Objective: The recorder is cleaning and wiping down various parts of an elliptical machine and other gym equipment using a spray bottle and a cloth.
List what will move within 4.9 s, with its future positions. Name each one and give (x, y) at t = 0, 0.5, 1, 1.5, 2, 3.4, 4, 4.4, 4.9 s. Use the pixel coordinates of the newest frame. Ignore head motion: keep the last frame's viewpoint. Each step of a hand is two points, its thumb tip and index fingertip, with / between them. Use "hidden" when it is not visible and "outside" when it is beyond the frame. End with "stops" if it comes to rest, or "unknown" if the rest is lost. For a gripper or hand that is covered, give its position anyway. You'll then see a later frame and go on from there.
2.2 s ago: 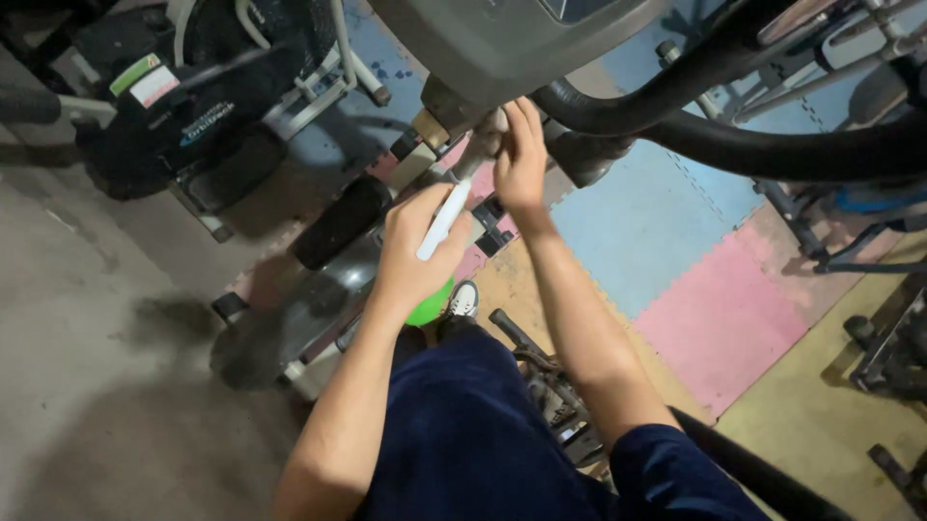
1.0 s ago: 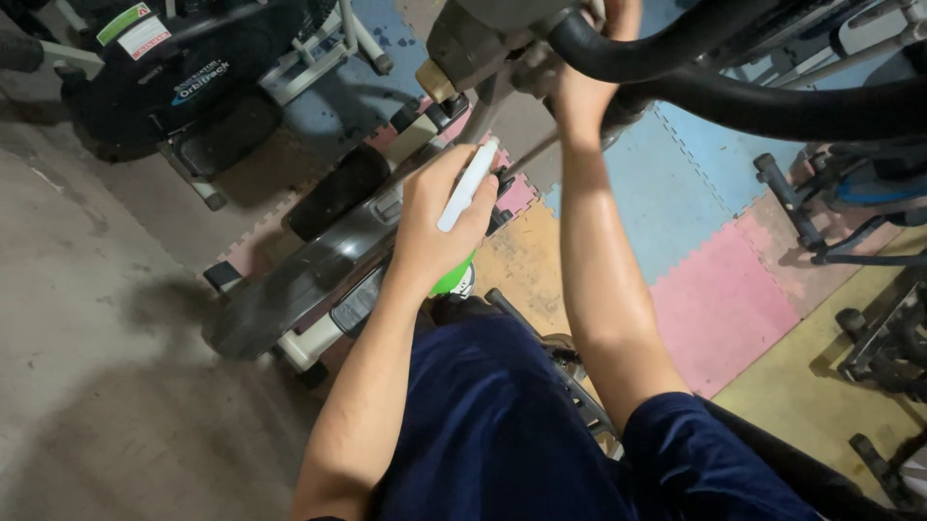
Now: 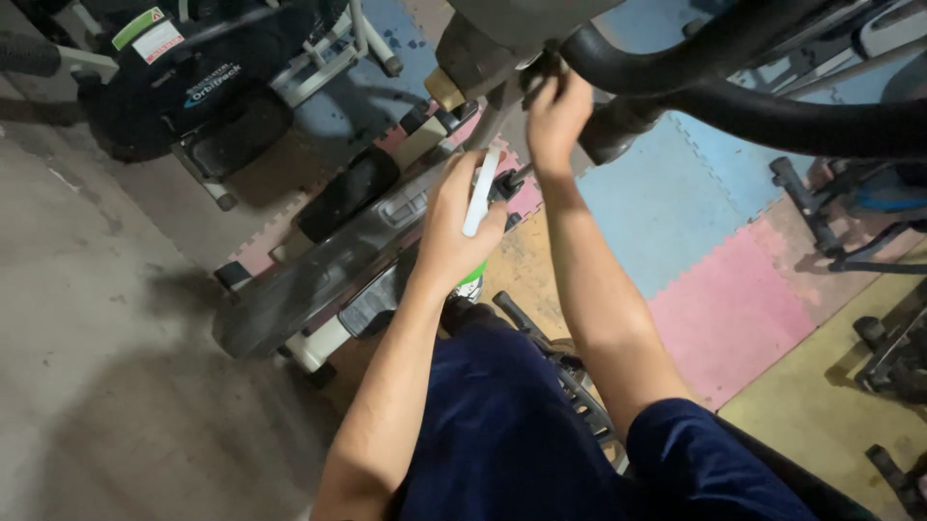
green spray bottle with white nozzle: (475, 224) (419, 217) (373, 234) (375, 207) (406, 183) (394, 197) (386, 219) (400, 218) (410, 227)
dirty brownish cloth: (537, 81) (460, 174) (421, 272) (452, 221) (508, 120) (470, 162) (405, 202) (468, 190) (449, 227)
left hand: (495, 202)/(495, 156) (437, 198)/(430, 156) (405, 244)/(384, 178) (402, 210)/(393, 180) (422, 182)/(421, 158) (405, 191)/(405, 180) (402, 206)/(404, 202) (416, 207)/(417, 203) (431, 209)/(424, 212)
right hand: (549, 78)/(555, 54) (470, 171)/(473, 141) (438, 229)/(417, 223) (457, 216)/(458, 204) (528, 121)/(547, 116) (465, 169)/(474, 161) (410, 207)/(415, 194) (466, 191)/(468, 189) (450, 232)/(452, 228)

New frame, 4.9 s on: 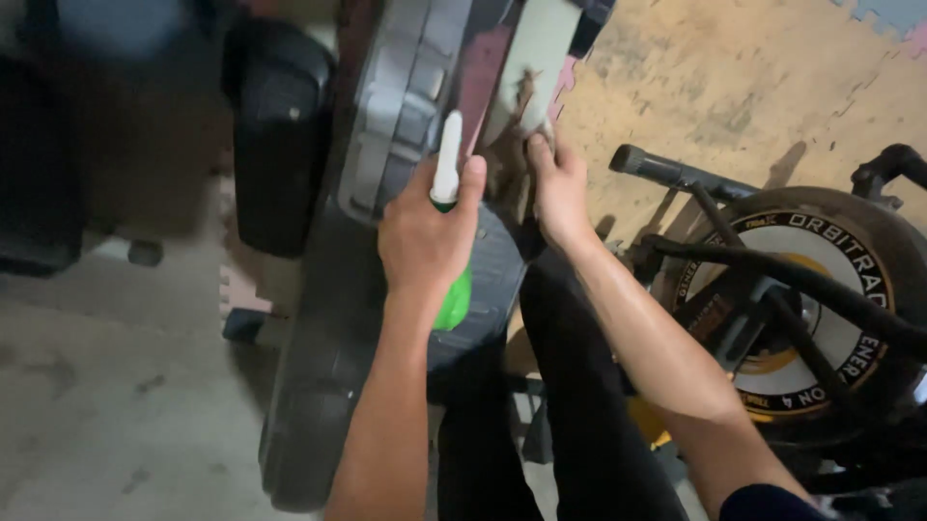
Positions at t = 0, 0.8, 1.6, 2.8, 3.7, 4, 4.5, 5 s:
green spray bottle with white nozzle: (449, 229) (442, 177) (448, 174) (442, 257) (440, 279) (444, 289) (445, 295) (448, 269)
dirty brownish cloth: (519, 127) (460, 29) (467, 30) (456, 147) (447, 158) (444, 171) (456, 151) (467, 133)
black elliptical foot pedal: (475, 297) (475, 297) (475, 297) (470, 295) (464, 305) (463, 313) (463, 326) (464, 286)
left hand: (478, 158)/(456, 157) (460, 118)/(447, 106) (480, 125)/(461, 98) (467, 210)/(457, 190) (471, 233)/(461, 220) (473, 246)/(464, 229) (470, 251)/(459, 245) (476, 223)/(458, 203)
right hand: (527, 142)/(523, 122) (461, 58)/(467, 39) (466, 27)/(448, 51) (466, 179)/(479, 144) (459, 188)/(470, 162) (454, 207)/(468, 180) (438, 235)/(452, 205) (463, 154)/(460, 152)

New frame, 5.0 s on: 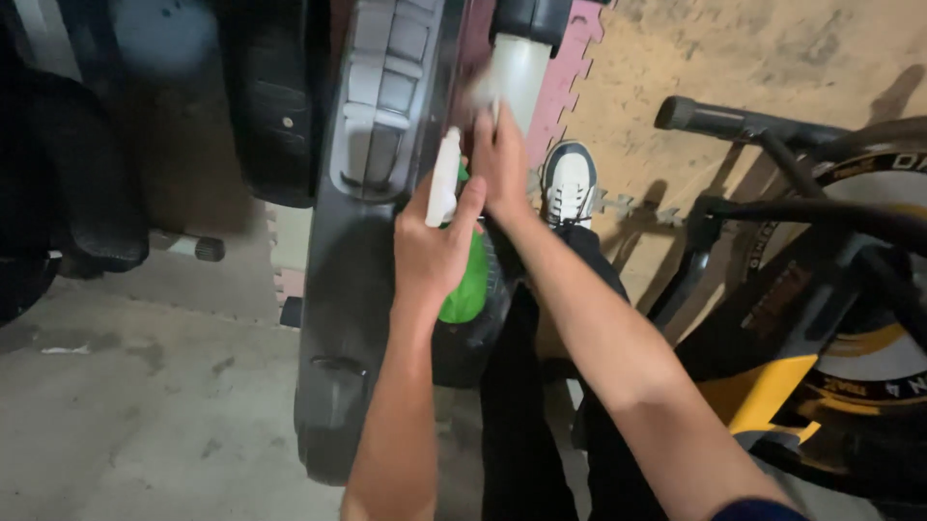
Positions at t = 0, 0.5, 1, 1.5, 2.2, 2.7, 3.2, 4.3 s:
green spray bottle with white nozzle: (455, 234) (448, 197) (444, 199) (454, 202) (435, 202) (434, 194) (433, 201) (364, 362)
dirty brownish cloth: (482, 93) (465, 112) (453, 126) (473, 38) (482, 111) (484, 101) hidden (350, 265)
black elliptical foot pedal: (485, 289) (485, 289) (485, 289) (485, 249) (486, 203) stops
left hand: (478, 182)/(464, 163) (474, 155)/(459, 133) (471, 156)/(456, 131) (480, 161)/(466, 138) (456, 162)/(447, 134) (456, 152)/(449, 130) (448, 166)/(445, 138) (374, 323)/(375, 288)
right hand: (478, 116)/(478, 115) (478, 14)/outside (442, 154)/(444, 149) (470, 41)/(466, 24) (492, 124)/(491, 102) (491, 118)/(493, 95) (461, 24)/(458, 18) (373, 289)/(357, 246)

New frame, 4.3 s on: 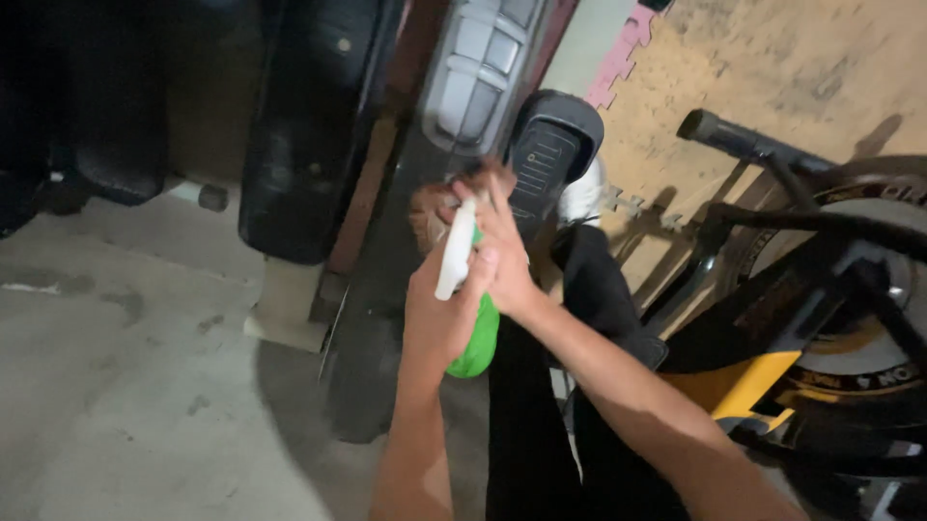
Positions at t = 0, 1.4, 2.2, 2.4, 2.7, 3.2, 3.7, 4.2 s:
green spray bottle with white nozzle: (466, 294) (404, 468) (410, 463) (417, 450) (449, 413) (493, 335) (497, 340) (470, 387)
dirty brownish cloth: (442, 207) (395, 302) (458, 281) (486, 185) (479, 235) (470, 238) (464, 240) (472, 219)
left hand: (488, 255)/(478, 227) (419, 432)/(420, 396) (417, 437)/(410, 399) (432, 425)/(420, 389) (464, 384)/(453, 349) (512, 312)/(493, 277) (514, 312)/(498, 284) (478, 361)/(465, 336)
right hand: (459, 233)/(454, 189) (414, 316)/(406, 285) (449, 309)/(444, 289) (488, 201)/(469, 189) (471, 259)/(479, 230) (513, 110)/(516, 100) (448, 266)/(455, 252) (467, 242)/(479, 221)

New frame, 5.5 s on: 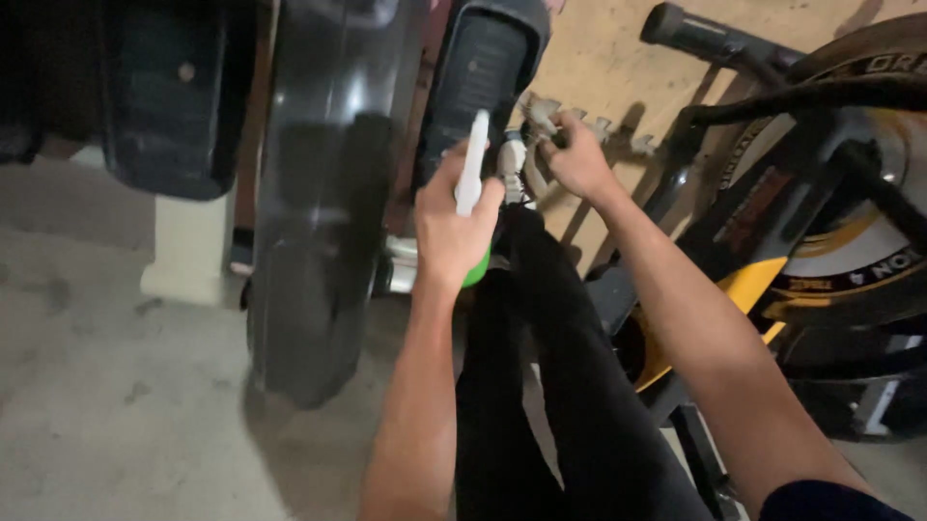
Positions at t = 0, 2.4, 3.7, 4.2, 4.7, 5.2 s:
green spray bottle with white nozzle: (472, 211) (495, 10) (488, 12) stops
dirty brownish cloth: (540, 123) outside hidden outside outside outside
black elliptical foot pedal: (478, 94) (495, 52) (492, 48) stops
left hand: (491, 179)/(476, 151) outside outside outside outside outside
right hand: (543, 142)/(551, 120) outside unknown

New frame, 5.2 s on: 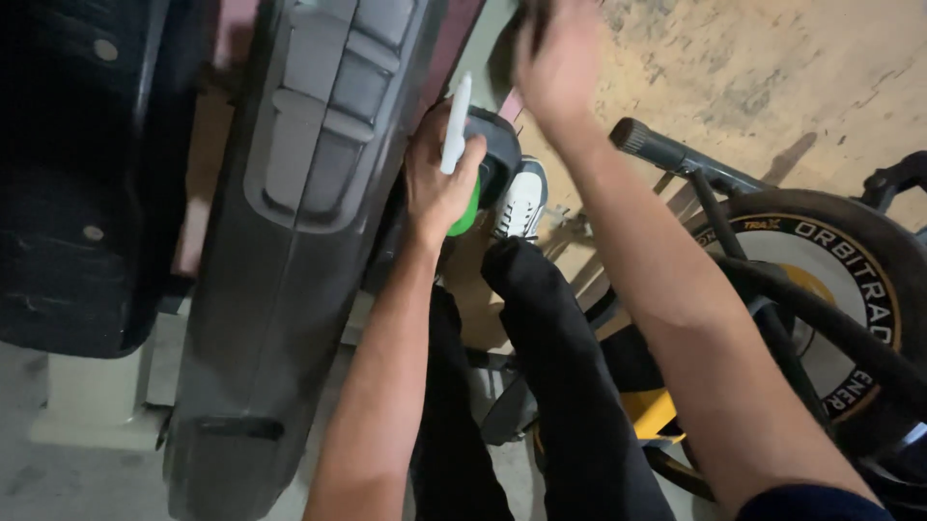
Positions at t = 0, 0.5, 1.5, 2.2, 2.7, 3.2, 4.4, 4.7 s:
green spray bottle with white nozzle: (459, 166) (460, 166) (404, 287) (401, 329) (390, 344) (415, 335) (415, 279) (407, 274)
dirty brownish cloth: (527, 32) (520, 68) (506, 136) (412, 177) (418, 165) hidden (467, 156) (468, 151)
black elliptical foot pedal: (459, 185) (462, 183) (434, 202) (434, 202) (434, 202) (434, 202) (436, 210) (426, 207)
left hand: (476, 135)/(463, 103) (479, 141)/(466, 111) (422, 267)/(414, 226) (419, 319)/(411, 292) (400, 329)/(379, 299) (424, 320)/(401, 289) (429, 280)/(402, 242) (417, 277)/(401, 241)

